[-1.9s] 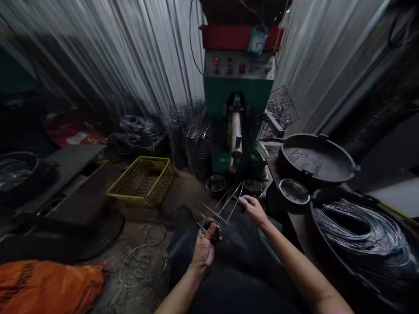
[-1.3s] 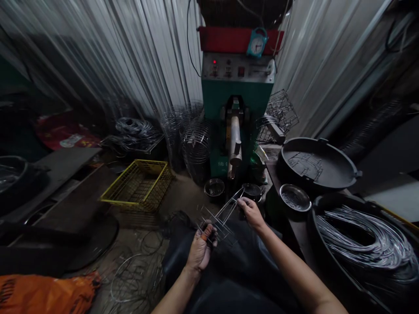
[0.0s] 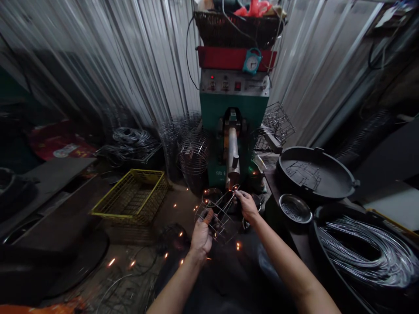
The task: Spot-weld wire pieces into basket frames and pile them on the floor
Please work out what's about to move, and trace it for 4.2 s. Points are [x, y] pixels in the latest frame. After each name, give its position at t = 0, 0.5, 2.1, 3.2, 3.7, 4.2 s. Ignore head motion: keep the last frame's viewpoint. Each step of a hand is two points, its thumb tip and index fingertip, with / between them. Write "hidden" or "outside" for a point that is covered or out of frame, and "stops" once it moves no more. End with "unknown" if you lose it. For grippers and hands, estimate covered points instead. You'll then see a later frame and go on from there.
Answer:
round wire basket frame with handle: [218, 216] [216, 213] [220, 237] [218, 245] [219, 242] [220, 232]
short straight wire piece: hidden hidden hidden [258, 236] [233, 220] [233, 213]
left hand: [214, 211]/[212, 212] [214, 210]/[211, 211] [217, 238]/[216, 239] [211, 261]/[206, 251] [213, 257]/[208, 249] [213, 244]/[209, 239]
right hand: [236, 191]/[236, 196] [232, 221]/[229, 219] [294, 213]/[292, 213] [259, 238]/[258, 240] [237, 221]/[239, 228] [237, 212]/[236, 219]

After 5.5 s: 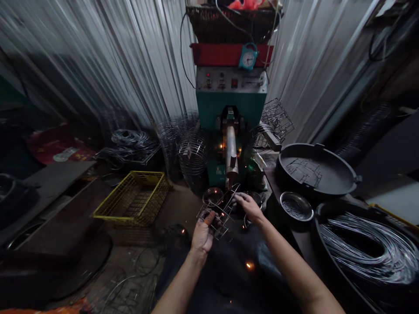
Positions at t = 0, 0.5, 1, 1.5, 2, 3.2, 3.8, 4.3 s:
round wire basket frame with handle: [218, 216] [214, 213] [224, 226] [223, 251] stops
left hand: [215, 213]/[212, 213] [213, 211]/[209, 211] [210, 214]/[211, 216] [216, 268]/[218, 270] [205, 263]/[206, 265] [204, 233]/[208, 234] stops
right hand: [235, 197]/[233, 198] [232, 219]/[229, 218] [229, 229]/[225, 230] [221, 263]/[217, 257] [211, 294]/[206, 288] [242, 249]/[239, 245] stops

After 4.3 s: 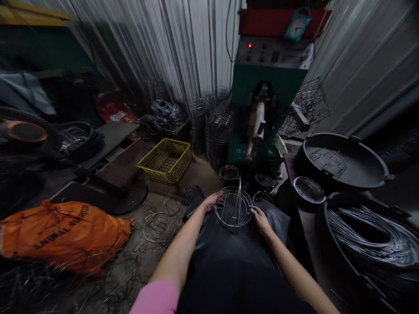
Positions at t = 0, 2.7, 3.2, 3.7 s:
left hand: [223, 192]/[225, 194] outside/[53, 306] [195, 174]/[192, 171] [236, 133]/[230, 127]

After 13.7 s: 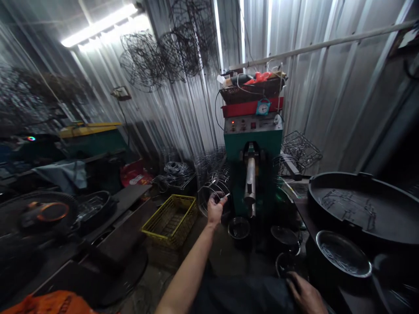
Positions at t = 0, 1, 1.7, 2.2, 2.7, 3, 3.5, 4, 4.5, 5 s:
curved wire grid piece: [213, 199] outside [268, 312] [252, 293] [233, 275] [233, 278] [238, 275] [234, 276] [228, 254] [239, 238]
long bent wire loop: hidden hidden hidden outside [261, 261] [262, 271] [254, 296] [253, 285] [258, 268] [260, 239]
left hand: [226, 197]/[222, 194] outside/[269, 301] outside/[270, 302] [253, 270]/[254, 267] [227, 251]/[238, 253] [240, 271]/[237, 257] [252, 295]/[248, 278] [246, 298]/[243, 281] [236, 264]/[234, 251] [249, 246]/[247, 236]
right hand: [289, 281]/[286, 274] [301, 291]/[295, 284] outside outside [286, 269]/[282, 265] [285, 274]/[282, 273] [266, 295]/[266, 296] [269, 280]/[269, 280] [293, 232]/[289, 230] [271, 229]/[268, 229]

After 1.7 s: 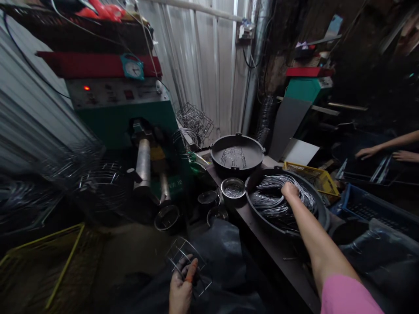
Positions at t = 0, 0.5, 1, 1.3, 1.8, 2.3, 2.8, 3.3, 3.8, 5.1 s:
curved wire grid piece: [189, 265] [171, 266] [141, 272] [142, 274] [152, 265] [148, 269] [133, 256] [147, 230] [148, 223] [147, 219]
long bent wire loop: hidden [256, 176] [170, 234] [175, 240] [174, 265] [171, 258] [173, 240] [172, 215] [171, 211] [169, 207]
left hand: [197, 260]/[191, 255] [166, 247]/[172, 242] [122, 258]/[146, 246] [146, 262]/[146, 251] [169, 268]/[164, 258] [163, 276]/[160, 264] [144, 258]/[142, 247] [159, 230]/[158, 221] [159, 221]/[157, 214] [157, 215]/[155, 210]
right hand: [287, 188]/[285, 188] [258, 177]/[256, 178] [192, 224]/[191, 223] [195, 227]/[195, 228] [184, 255]/[186, 254] [185, 241]/[186, 241] [197, 191]/[195, 191] [181, 200]/[180, 201] [178, 196]/[176, 198] [176, 192]/[175, 194]

